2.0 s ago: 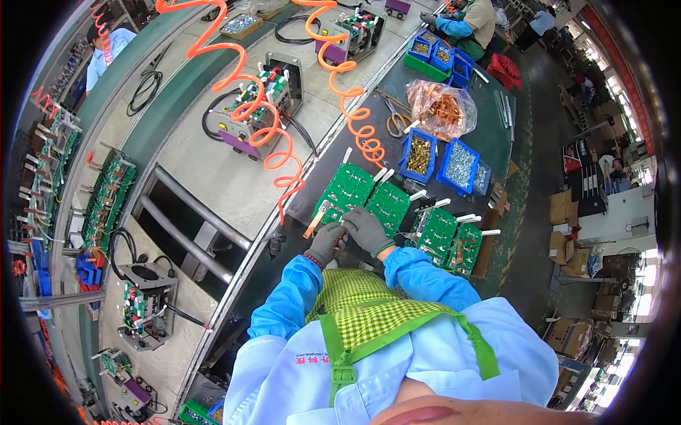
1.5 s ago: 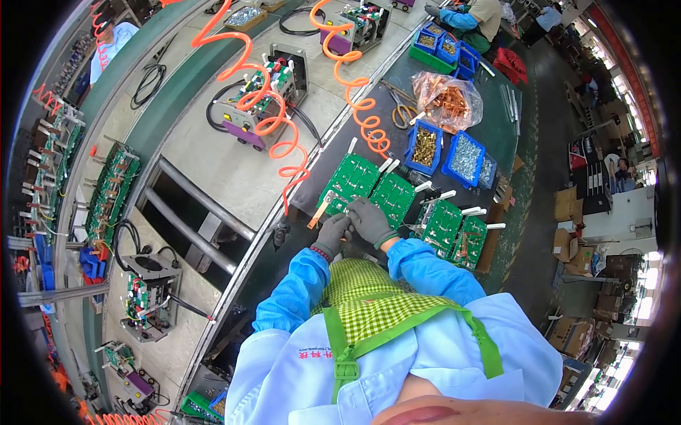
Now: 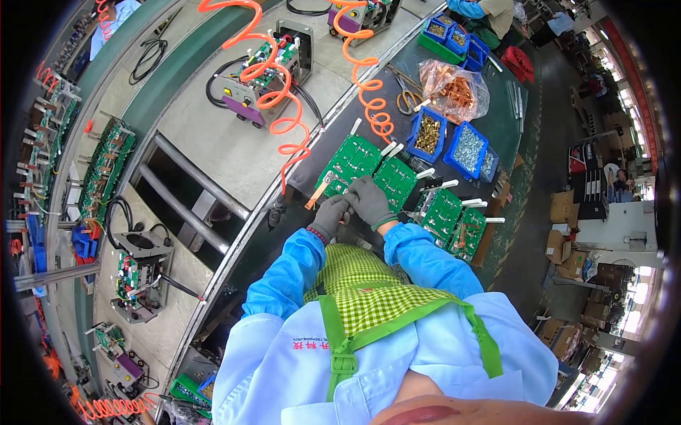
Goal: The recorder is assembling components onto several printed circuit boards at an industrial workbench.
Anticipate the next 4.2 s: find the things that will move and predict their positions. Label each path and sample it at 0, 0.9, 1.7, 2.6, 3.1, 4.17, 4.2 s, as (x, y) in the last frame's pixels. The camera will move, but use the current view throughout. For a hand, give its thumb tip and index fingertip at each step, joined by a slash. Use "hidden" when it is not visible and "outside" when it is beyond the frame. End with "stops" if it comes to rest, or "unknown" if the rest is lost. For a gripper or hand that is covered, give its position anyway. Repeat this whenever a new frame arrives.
bent copper strip: hidden (466, 236) (464, 235) (429, 252) (404, 262) (367, 215) (367, 214)
left hand: (346, 202)/(353, 200) (332, 218)/(334, 210) (356, 224)/(362, 220) (342, 206)/(348, 205) (358, 202)/(360, 204) stops
right hand: (345, 197)/(353, 191) (380, 226)/(384, 221) (456, 248)/(464, 249) (392, 295)/(390, 293) (411, 280)/(412, 275) (373, 234)/(375, 227) (372, 233)/(374, 227)

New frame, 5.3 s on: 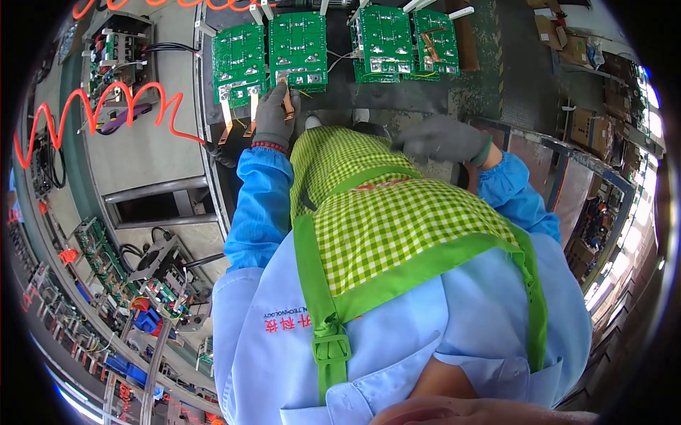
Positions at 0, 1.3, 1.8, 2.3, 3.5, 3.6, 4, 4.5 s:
bent copper strip: (286, 99) (287, 99) (288, 97) (286, 100) (278, 105) (279, 106) (279, 109) (279, 111)
left hand: (281, 85)/(284, 84) (283, 84)/(286, 84) (284, 84)/(290, 91) (289, 105)/(289, 98) (277, 103)/(281, 105) stops
right hand: (414, 143)/(403, 141) (368, 146)/(366, 132) (328, 33)/(329, 23) outside outside outside outside outside

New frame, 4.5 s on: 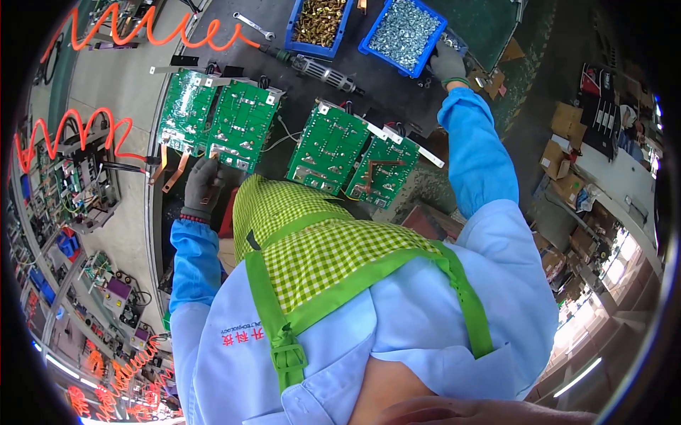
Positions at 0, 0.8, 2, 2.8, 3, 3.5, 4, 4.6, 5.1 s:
bent copper strip: (214, 168) (217, 167) (225, 163) (230, 163) (232, 162) (235, 158) (229, 166) (233, 162) (220, 160)
left hand: (212, 160)/(216, 162) (213, 161)/(216, 162) (226, 154)/(231, 151) (236, 157)/(239, 154) (231, 150)/(236, 150) (236, 154)/(243, 145) (231, 151)/(237, 153) (232, 149)/(240, 149) (226, 154)/(231, 142)
right hand: (434, 54)/(435, 47) (415, 35)/(414, 24) (257, 132)/(246, 114) (224, 149)/(227, 139) (228, 140)/(237, 135) (223, 146)/(220, 131) (223, 140)/(230, 132) (255, 132)/(254, 116) (226, 148)/(217, 130)

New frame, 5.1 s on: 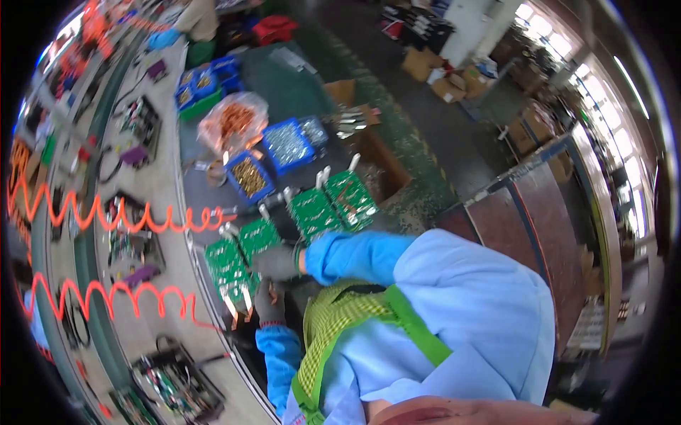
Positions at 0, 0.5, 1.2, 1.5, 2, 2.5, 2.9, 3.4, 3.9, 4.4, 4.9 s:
left hand: (273, 287)/(269, 278) (273, 287)/(272, 282) (277, 285)/(277, 278) (272, 284)/(271, 275) (275, 282)/(276, 283) (272, 281)/(271, 274) (273, 279)/(273, 275) (280, 284)/(278, 285) (265, 278)/(270, 285) (305, 306)/(302, 298) (308, 275)/(304, 271)
right hand: (267, 276)/(254, 270) (269, 282)/(257, 273) (266, 280)/(267, 275) (263, 279)/(256, 270) (270, 274)/(265, 269) (263, 274)/(262, 268) (270, 275)/(271, 273) (262, 280)/(268, 269) (267, 280)/(273, 270) (349, 213)/(356, 204) (362, 207)/(366, 201)

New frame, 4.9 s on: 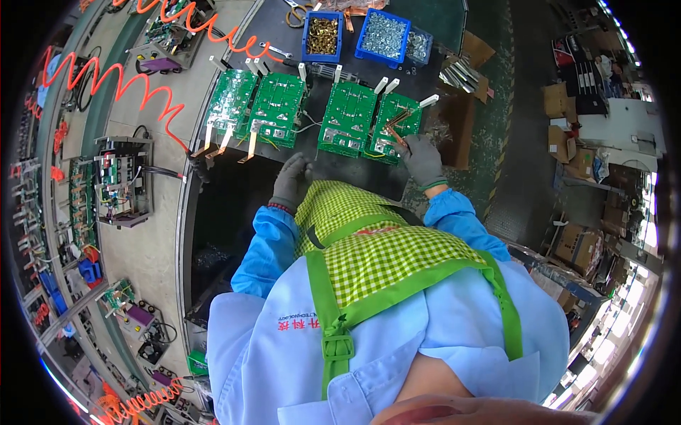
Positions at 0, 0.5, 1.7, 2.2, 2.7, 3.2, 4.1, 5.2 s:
bent copper strip: (398, 137) (397, 136) (288, 146) (291, 146) (279, 158) (276, 163) (275, 165) (278, 160)
left hand: (300, 160)/(301, 154) (280, 138)/(288, 136) (288, 138)/(294, 136) (296, 144)/(298, 143) (283, 147)/(282, 148) (278, 153)/(280, 154) (275, 153)/(276, 157) (279, 147)/(280, 152)
right hand: (400, 145)/(409, 145) (405, 145)/(411, 145) (302, 166)/(298, 159) (303, 141)/(307, 127) (427, 50)/(428, 47) (415, 54)/(415, 52) (411, 55)/(411, 50) (389, 38)/(386, 35)

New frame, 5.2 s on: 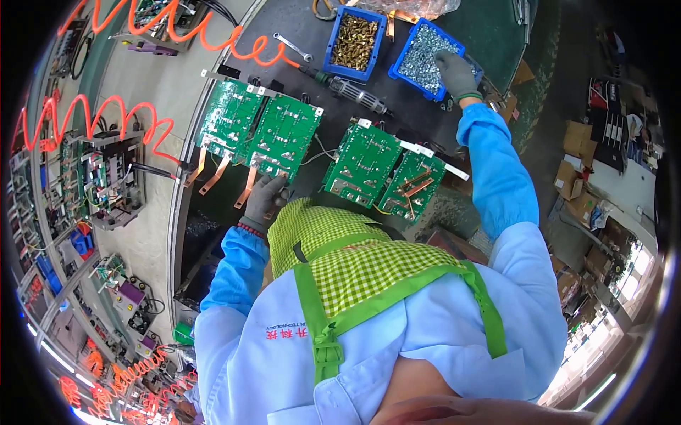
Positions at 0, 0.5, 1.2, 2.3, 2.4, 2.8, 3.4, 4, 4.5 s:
bent copper strip: (279, 191) (287, 182) (283, 188) (290, 187) stops
left hand: (282, 176)/(282, 179) (292, 187)/(295, 180) (290, 177)/(295, 173) (295, 179)/(300, 173) stops
right hand: (434, 62)/(432, 56) (296, 175)/(293, 166) (294, 171)/(293, 164) (291, 167)/(291, 159) (293, 167)/(294, 159) (292, 172)/(293, 163) (292, 169)/(294, 161) (296, 169)/(300, 160) (294, 177)/(298, 159)

